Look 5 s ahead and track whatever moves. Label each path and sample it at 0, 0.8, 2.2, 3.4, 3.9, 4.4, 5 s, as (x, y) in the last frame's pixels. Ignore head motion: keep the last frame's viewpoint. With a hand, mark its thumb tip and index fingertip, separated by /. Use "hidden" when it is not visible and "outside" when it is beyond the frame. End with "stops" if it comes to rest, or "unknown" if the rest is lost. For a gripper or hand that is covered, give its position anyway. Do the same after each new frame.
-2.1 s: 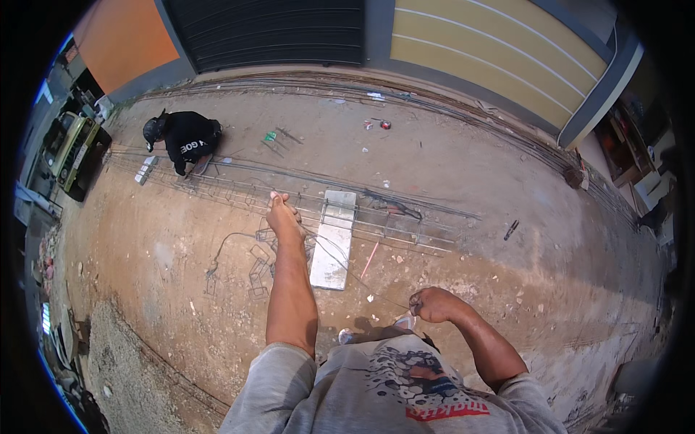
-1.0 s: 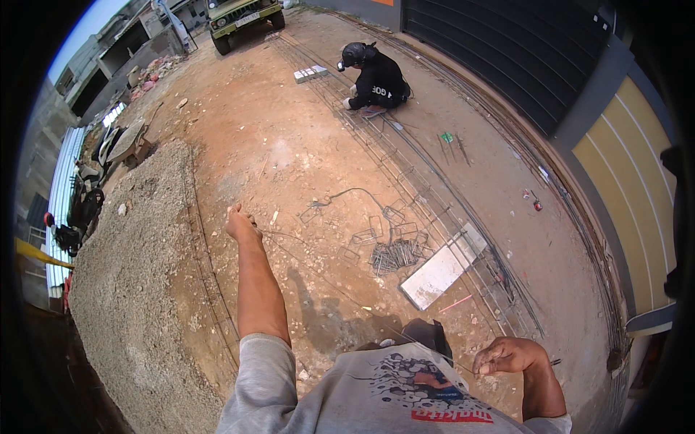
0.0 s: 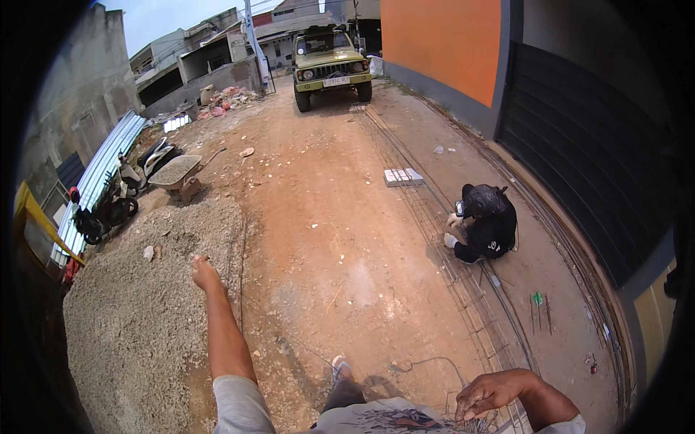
thin metal tie wire: (320, 358) (270, 146) (280, 85) (272, 81) (270, 76) (279, 71) (285, 65)
left hand: (195, 254)/(203, 255) (209, 125)/(214, 127) (280, 82)/(282, 85) (266, 74)/(268, 75) (259, 78)/(259, 78) (267, 73)/(267, 73) (272, 77)/(272, 78)
right hand: (471, 415)/(456, 414) (338, 160)/(338, 165) (280, 87)/(280, 90) (281, 81)/(281, 83) (269, 72)/(269, 74) (282, 72)/(282, 73) (267, 64)/(267, 64)

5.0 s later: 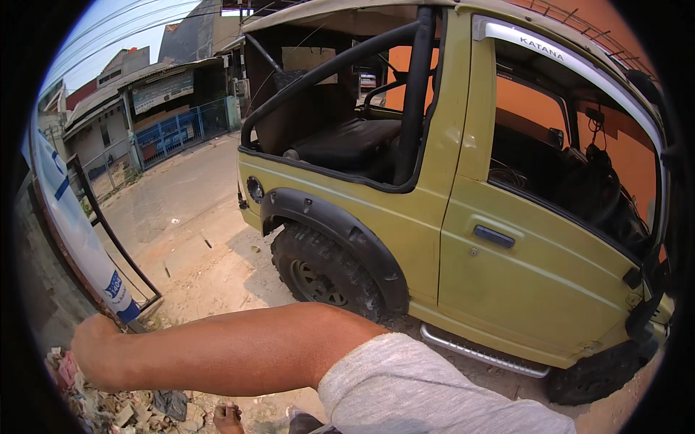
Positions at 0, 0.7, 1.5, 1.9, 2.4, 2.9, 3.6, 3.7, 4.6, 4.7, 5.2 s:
thin metal tie wire: (456, 315) (256, 161) (219, 171) (216, 171) (228, 185) (233, 155) (242, 121) (240, 98) hidden hidden hidden
left hand: (228, 399)/(231, 402) (177, 278)/(178, 280) (211, 196)/(212, 198) (218, 192)/(221, 193) (229, 227)/(229, 228) (232, 163)/(232, 168) (239, 124)/(245, 128) (243, 109)/(249, 113) (253, 36)/(254, 32) (258, 33)/(260, 29) (259, 30)/(262, 27)
right hand: (112, 372)/(104, 358) (233, 88)/(233, 98) (237, 136)/(241, 144) (238, 138)/(244, 146) (243, 145)/(246, 153) (225, 171)/(229, 173) (232, 129)/(236, 126) (230, 109)/(233, 104) (228, 25)/(231, 18) (234, 17)/(237, 11) (246, 6)/(251, 0)

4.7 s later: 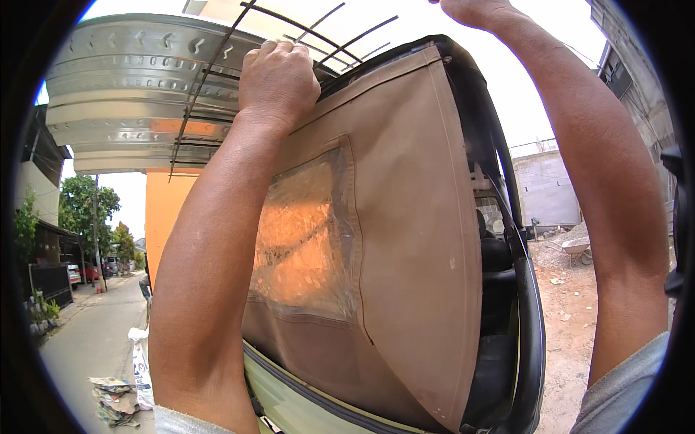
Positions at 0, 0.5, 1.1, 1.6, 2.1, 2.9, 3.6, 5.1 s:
thin metal tie wire: hidden hidden hidden (347, 22) (354, 31) hidden hidden (325, 22)
left hand: (303, 60)/(298, 53) (302, 54)/(304, 53) (320, 32)/(304, 12) (296, 39)/(293, 39) (295, 39)/(293, 44) (297, 47)/(295, 42) (302, 47)/(293, 49) (333, 63)/(330, 65)
right hand: outside/(438, 0) outside outside/(372, 5) (394, 14)/(383, 16) (418, 37)/(407, 31) (404, 20)/(400, 15) (425, 15)/(417, 7) (330, 5)/outside

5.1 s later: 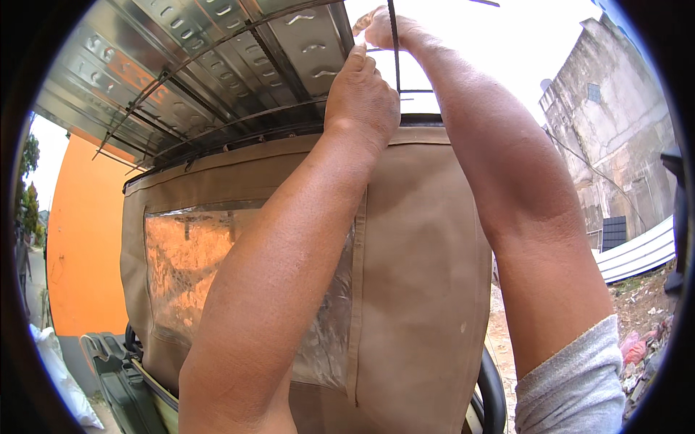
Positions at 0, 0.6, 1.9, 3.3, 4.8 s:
left hand: (375, 99)/(365, 97) (376, 93)/(369, 99) (361, 88)/(357, 100) (372, 85)/(367, 95) (387, 87)/(375, 69)
right hand: (375, 35)/(362, 20) (368, 50)/(362, 34) (436, 24)/(422, 17) (392, 41)/(382, 41) (385, 64)/(388, 67)

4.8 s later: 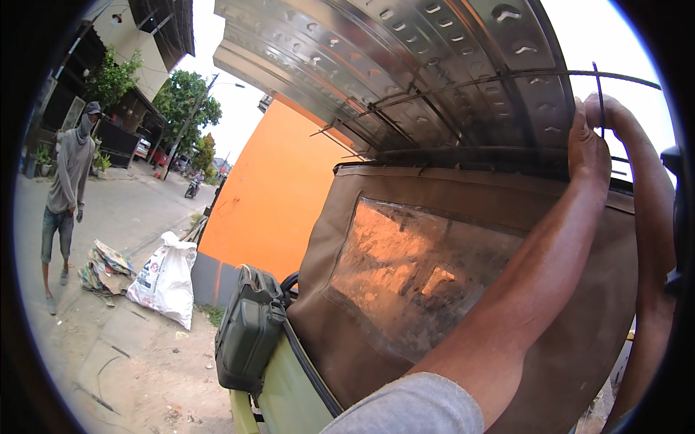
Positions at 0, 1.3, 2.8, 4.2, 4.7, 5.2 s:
thin metal tie wire: hidden (602, 169) hidden hidden (598, 308) (592, 280)
left hand: (589, 143)/(580, 123) (580, 151)/(573, 160) (582, 140)/(585, 143) unknown
right hand: (588, 119)/(589, 122) (624, 206)/(614, 193) (600, 228)/(590, 219) (595, 329)/(582, 319) (574, 380)/(559, 374) (570, 378)/(559, 368)

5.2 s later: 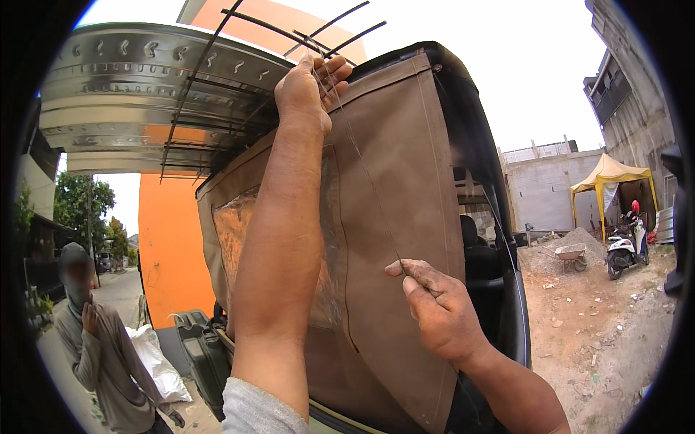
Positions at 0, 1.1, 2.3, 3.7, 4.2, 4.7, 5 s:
thin metal tie wire: (367, 174) (392, 128) (363, 158) (339, 187) (295, 92) (305, 94) (319, 93)
left hand: (307, 58)/(321, 60) (313, 59)/(321, 61) (323, 73)/(338, 70) (315, 104)/(317, 109) (292, 99)/(297, 103) (301, 105)/(308, 111) (311, 107)/(320, 114)
right hand: (410, 284)/(394, 276) (476, 259)/(459, 257) (341, 63)/(333, 48) (344, 32)/(346, 69) (329, 23)/(362, 52) outside/(339, 15) outside/(308, 13)

